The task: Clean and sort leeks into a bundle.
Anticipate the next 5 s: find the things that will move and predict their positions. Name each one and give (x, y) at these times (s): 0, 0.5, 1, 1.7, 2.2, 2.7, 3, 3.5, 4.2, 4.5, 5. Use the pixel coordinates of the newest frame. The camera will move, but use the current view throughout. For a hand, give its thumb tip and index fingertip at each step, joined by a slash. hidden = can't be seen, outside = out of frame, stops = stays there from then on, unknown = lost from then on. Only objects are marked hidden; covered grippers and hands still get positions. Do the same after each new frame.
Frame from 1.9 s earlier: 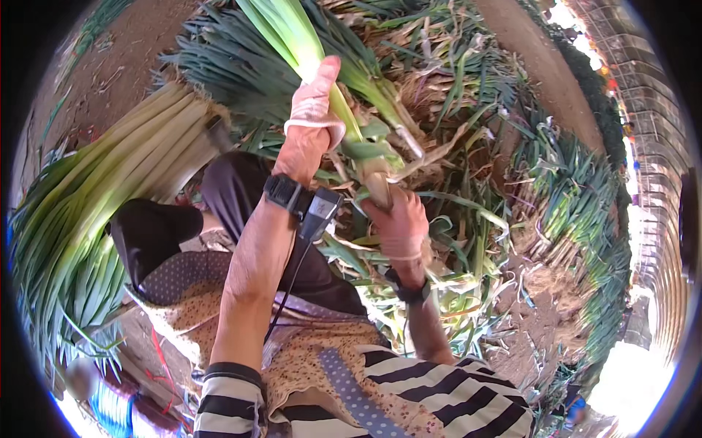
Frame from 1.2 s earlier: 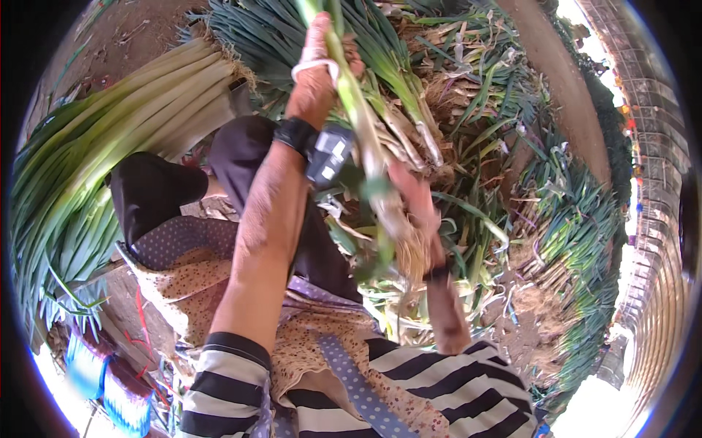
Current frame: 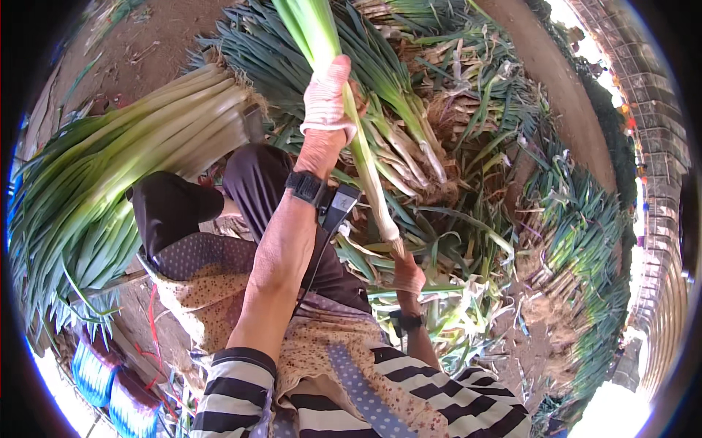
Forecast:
thick leek with white stalk and green leaves: (338, 85) (317, 93) (277, 87) (245, 79) (268, 66) (249, 100) (275, 114) (247, 113) (260, 86) (270, 78) (275, 93)
left hand: (340, 58)/(347, 66) (277, 45)/(304, 47) (235, 54)/(273, 29) (202, 67)/(266, 30) (221, 65)/(253, 40) (199, 55)/(259, 41) (198, 72)/(267, 70) (172, 120)/(252, 38) (204, 80)/(281, 68) (226, 70)/(304, 72) (223, 76)/(292, 75)
right hand: (398, 261)/(398, 259) (435, 208)/(452, 193) (386, 139)/(384, 139) (397, 209)/(396, 205) (354, 188)/(364, 169) (443, 268)/(445, 258) (422, 215)/(421, 207) (325, 179)/(331, 165) (372, 131)/(369, 135) (341, 135)/(341, 123) (346, 148)/(345, 138)

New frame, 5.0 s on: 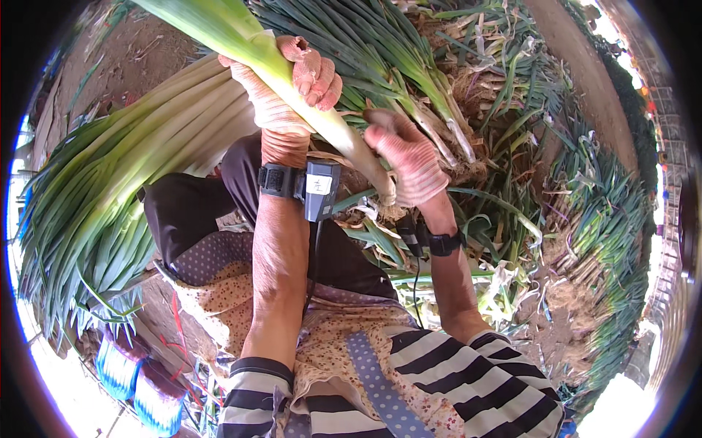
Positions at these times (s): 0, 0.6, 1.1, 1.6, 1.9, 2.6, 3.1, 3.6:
thick leek with white stalk and green leaves: (280, 77) (310, 91) (296, 104) (300, 99) (294, 89) (296, 102) (184, 110) (100, 390)
left hand: (215, 65)/(297, 54) (249, 47)/(326, 54) (230, 53)/(288, 42) (206, 53)/(279, 48) (213, 54)/(281, 55) (214, 55)/(269, 51) (94, 120)/(155, 82) (105, 408)/(97, 417)
right hand: (367, 131)/(365, 119) (373, 156)/(383, 147) (447, 210)/(444, 205) (453, 251)/(467, 234) (386, 214)/(397, 180) (397, 253)/(411, 249) (437, 212)/(453, 206) (406, 224)/(414, 219)

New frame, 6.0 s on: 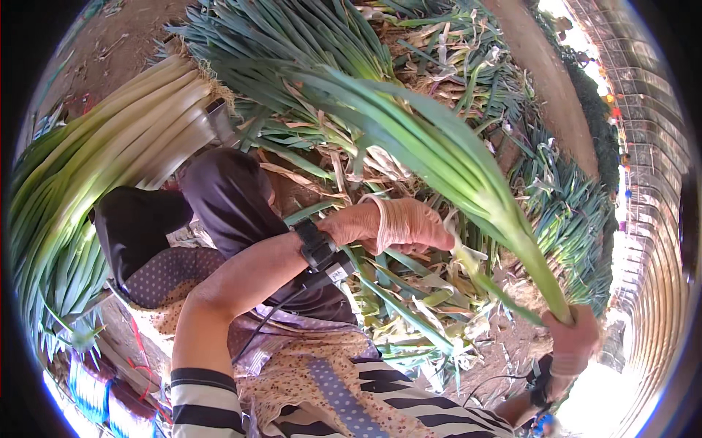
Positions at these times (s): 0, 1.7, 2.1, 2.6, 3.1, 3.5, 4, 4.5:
slender leek with fanned green leaves: (502, 214) (308, 87) (277, 96) (285, 92) (310, 119) (304, 91) (333, 88) (350, 81)
left hand: (448, 240)/(438, 243) (273, 27)/(321, 50) (228, 29)/(268, 35) (235, 25)/(267, 30) (281, 41)/(308, 59) (271, 26)/(287, 39) (308, 35)/(335, 45) (349, 68)/(351, 63)
right hand: (546, 318)/(563, 312) (436, 141)/(428, 139) (430, 286)/(435, 281) (396, 227)/(397, 213) (417, 316)/(421, 312) (470, 336)/(480, 323) (371, 226)/(394, 205) (375, 228)/(393, 214)

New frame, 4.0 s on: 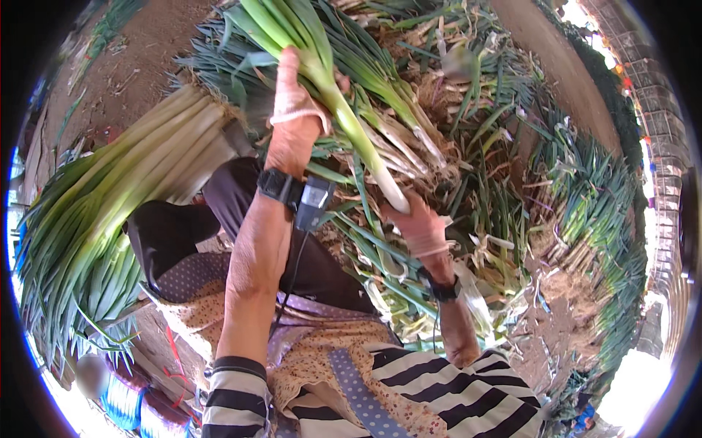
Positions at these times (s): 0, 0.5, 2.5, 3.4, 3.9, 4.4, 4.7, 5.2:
slender leek with fanned green leaves: (329, 93) (344, 84) (319, 84) (316, 88) (316, 88) (301, 94) (300, 96) (304, 103)
left hand: (296, 50)/(324, 55) (337, 73)/(340, 68) (304, 57)/(322, 59) (286, 53)/(323, 62) (296, 56)/(326, 69) (261, 56)/(309, 56) (243, 66)/(314, 47) (242, 76)/(328, 59)
right hand: (387, 220)/(407, 197) (389, 219)/(407, 206) (362, 178)/(361, 178) (376, 161)/(378, 147) (342, 142)/(338, 131) (373, 234)/(372, 230) (389, 221)/(392, 206) (351, 113)/(366, 92)

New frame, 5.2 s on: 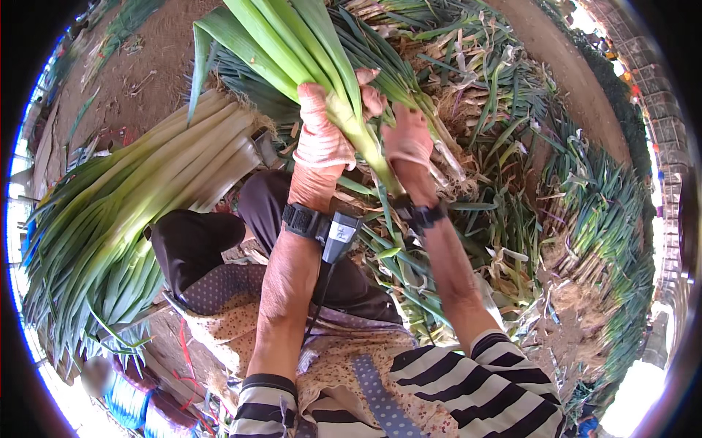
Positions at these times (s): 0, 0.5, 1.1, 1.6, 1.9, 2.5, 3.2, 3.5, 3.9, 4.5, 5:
slender leek with fanned green leaves: (351, 123) (347, 130) (348, 136) (337, 139) (332, 121) (345, 119) (346, 119) (346, 120) (320, 118) (318, 128) (314, 129)
left hand: (291, 90)/(372, 78) (272, 84)/(371, 76) (287, 88)/(374, 85) (267, 81)/(348, 77) (274, 74)/(338, 66) (324, 71)/(338, 74) (325, 73)/(340, 73) (322, 72)/(338, 71) (267, 78)/(317, 60) (244, 86)/(323, 77) (228, 108)/(310, 104)
right hand: (385, 130)/(400, 111) (373, 151)/(374, 146) (363, 156)/(367, 146) (419, 245)/(420, 244) (456, 277)/(464, 270) (368, 175)/(384, 125) (369, 174)/(386, 128) (374, 187)/(380, 150) (410, 249)/(403, 230) (449, 280)/(456, 269) (385, 164)/(393, 152)

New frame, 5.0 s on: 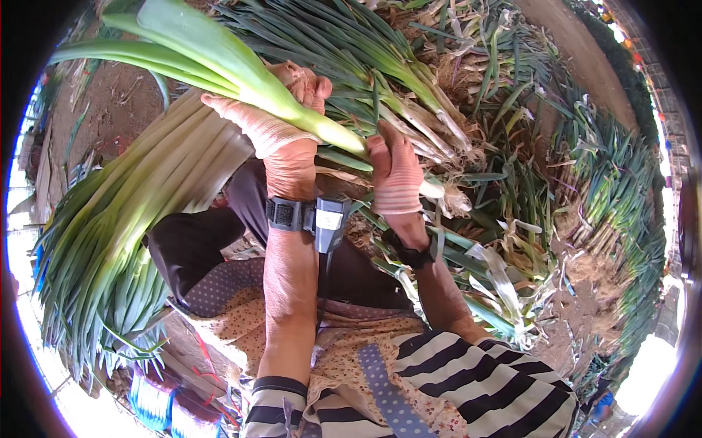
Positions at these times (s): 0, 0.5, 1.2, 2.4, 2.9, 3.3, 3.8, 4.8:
slender leek with fanned green leaves: (291, 109) (295, 124) (301, 126) (315, 138) (318, 151) (329, 154) (308, 129) (293, 95)
left hand: (194, 105)/(280, 84) (244, 84)/(279, 110) (262, 82)/(285, 103) (260, 75)/(313, 99) (241, 78)/(305, 97) (227, 84)/(301, 99) (201, 77)/(270, 76) (224, 59)/(276, 49)
right hand: (376, 138)/(385, 123) (359, 120)/(358, 121) (372, 129)/(365, 127) (375, 163)/(380, 163) (411, 218)/(416, 219) (437, 260)/(438, 257) (413, 230)/(419, 205) (475, 247)/(492, 226)

